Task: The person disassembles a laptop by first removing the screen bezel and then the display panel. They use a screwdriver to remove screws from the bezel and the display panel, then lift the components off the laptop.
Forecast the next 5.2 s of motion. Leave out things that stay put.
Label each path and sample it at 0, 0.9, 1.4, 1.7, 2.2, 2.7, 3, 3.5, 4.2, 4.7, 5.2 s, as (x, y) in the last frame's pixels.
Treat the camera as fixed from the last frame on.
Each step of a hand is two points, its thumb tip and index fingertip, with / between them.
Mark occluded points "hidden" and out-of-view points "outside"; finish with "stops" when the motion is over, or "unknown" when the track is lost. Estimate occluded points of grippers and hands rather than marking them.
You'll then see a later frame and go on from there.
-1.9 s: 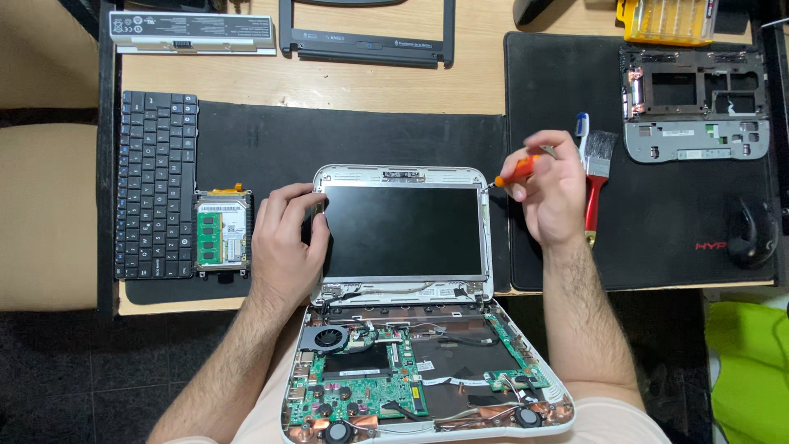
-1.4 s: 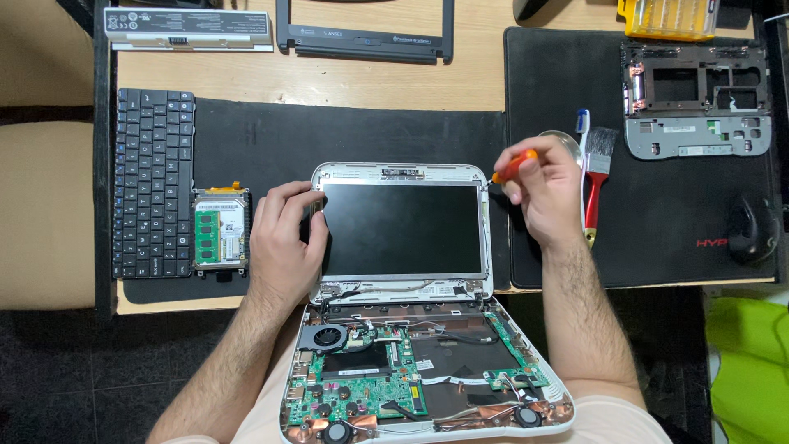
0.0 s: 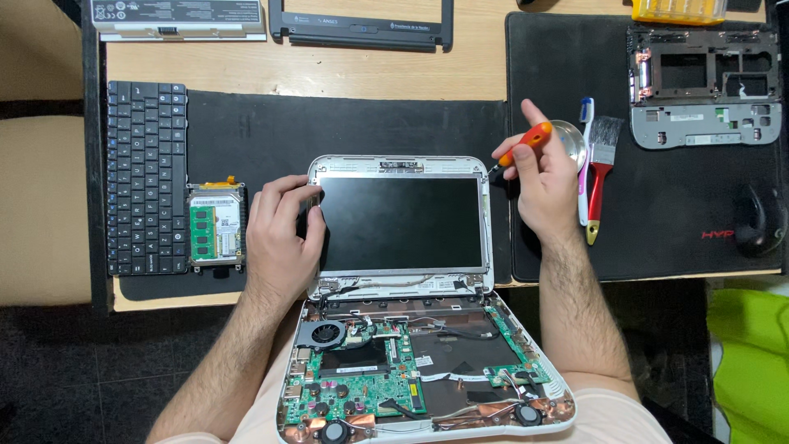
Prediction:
orange-handled screwdriver: (523, 144) (628, 130) (347, 237) (307, 243) (314, 247) (311, 260) (299, 279) (295, 281) (298, 278) (297, 274) (306, 273)
left hand: (312, 205)/(317, 190) (310, 209)/(314, 192) (292, 230)/(303, 207) (310, 279)/(299, 239) stops
right hand: (519, 143)/(526, 106) (603, 120)/(602, 124) (332, 257)/(331, 236) (304, 259)/(300, 239) (309, 266)/(304, 247) (313, 272)/(299, 249) (289, 282)/(268, 281) (289, 284)/(277, 293) (288, 291)/(278, 286) (294, 269)/(269, 273) (294, 293)/(283, 270)

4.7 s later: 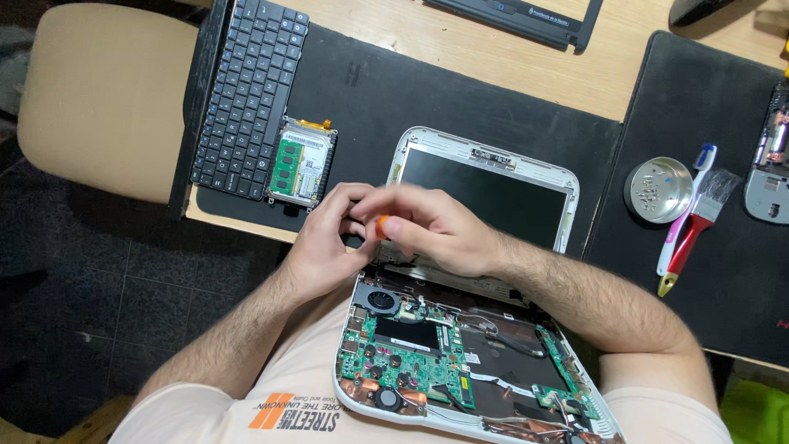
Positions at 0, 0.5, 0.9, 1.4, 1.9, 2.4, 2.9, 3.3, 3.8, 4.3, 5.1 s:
orange-handled screwdriver: (383, 228) (390, 230) (383, 221) (383, 215) (427, 197) (732, 215) (762, 214) (621, 206) (586, 201) (637, 195) (681, 304)
LCD display panel: (476, 213) (476, 213) (476, 213) (476, 213) (476, 213) (476, 213) (476, 213) (476, 213) (478, 214) (485, 216) (488, 281)
left hand: (374, 235)/(377, 200) (377, 237)/(380, 197) (378, 238)/(380, 198) (373, 239)/(379, 195) (376, 240)/(380, 199) (372, 217)/(377, 200) (372, 215)/(377, 209) (443, 201)/(441, 153) (460, 175)/(445, 154) (456, 154)/(458, 139) (388, 251)/(411, 255)
right hand: (383, 223)/(356, 219) (375, 246)/(368, 221) (380, 225)/(361, 220) (395, 193)/(357, 193) (456, 156)/(414, 166) (686, 192)/(693, 199) (737, 191)/(741, 201) (574, 205)/(596, 190) (553, 206)/(567, 194) (561, 209)/(604, 213) (575, 319)/(637, 321)

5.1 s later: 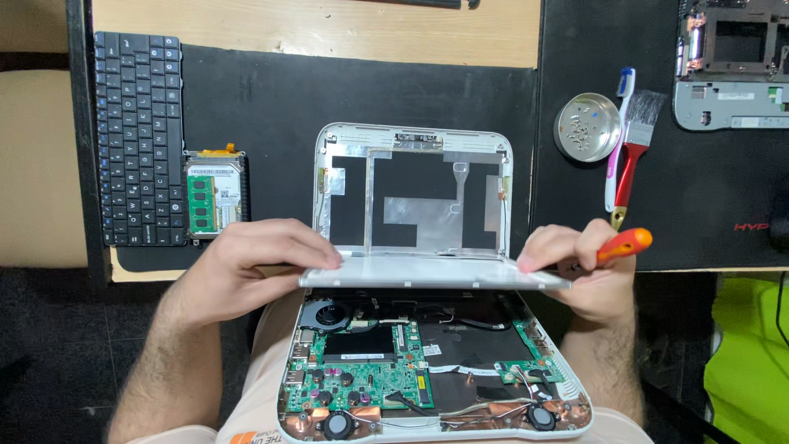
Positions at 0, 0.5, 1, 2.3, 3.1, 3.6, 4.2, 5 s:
orange-handled screwdriver: (619, 247) (595, 276) (588, 273) (510, 235) (508, 236) (508, 239) (498, 242) (514, 239)
LCD display panel: (432, 271) (420, 301) (422, 302) (420, 312) stops
left hand: (316, 272)/(337, 272) (316, 300)/(332, 311) (316, 301)/(337, 290) (447, 255)/(441, 258) (443, 255)/(435, 264) (442, 255)/(435, 263) (441, 250)/(435, 259) (445, 257)/(437, 263)
right hand: (526, 285)/(583, 273) (525, 316)/(574, 306) (531, 321)/(573, 295) (477, 262)/(500, 225) (479, 262)/(512, 220) (476, 261)/(513, 225) (472, 263)/(502, 229) (483, 254)/(519, 225)

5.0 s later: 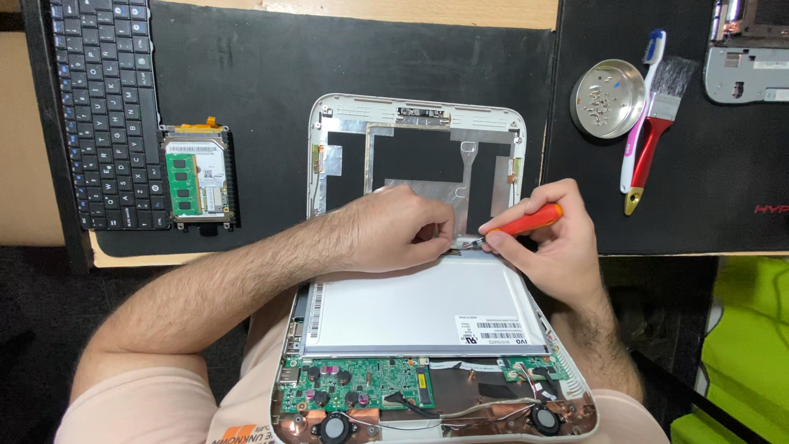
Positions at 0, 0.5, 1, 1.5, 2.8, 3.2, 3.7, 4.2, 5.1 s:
orange-handled screwdriver: (523, 223) (518, 216) (565, 250) (533, 255) outside outside (498, 83) (495, 94) (468, 166)
LCD display panel: (420, 301) (420, 301) (419, 291) (423, 277) outside outside outside outside hidden
left hand: (448, 243)/(439, 248) (441, 221)/(451, 207) (305, 258)/(337, 259) (315, 250)/(328, 248) outside outside (329, 127)/(330, 85) (299, 126)/(323, 92) (306, 164)/(321, 140)
right hand: (489, 238)/(528, 208) (494, 224)/(532, 198) (531, 251)/(532, 252) (509, 256)/(501, 255) outside outside (496, 99)/(486, 79) (486, 114)/(478, 95) (444, 209)/(447, 177)

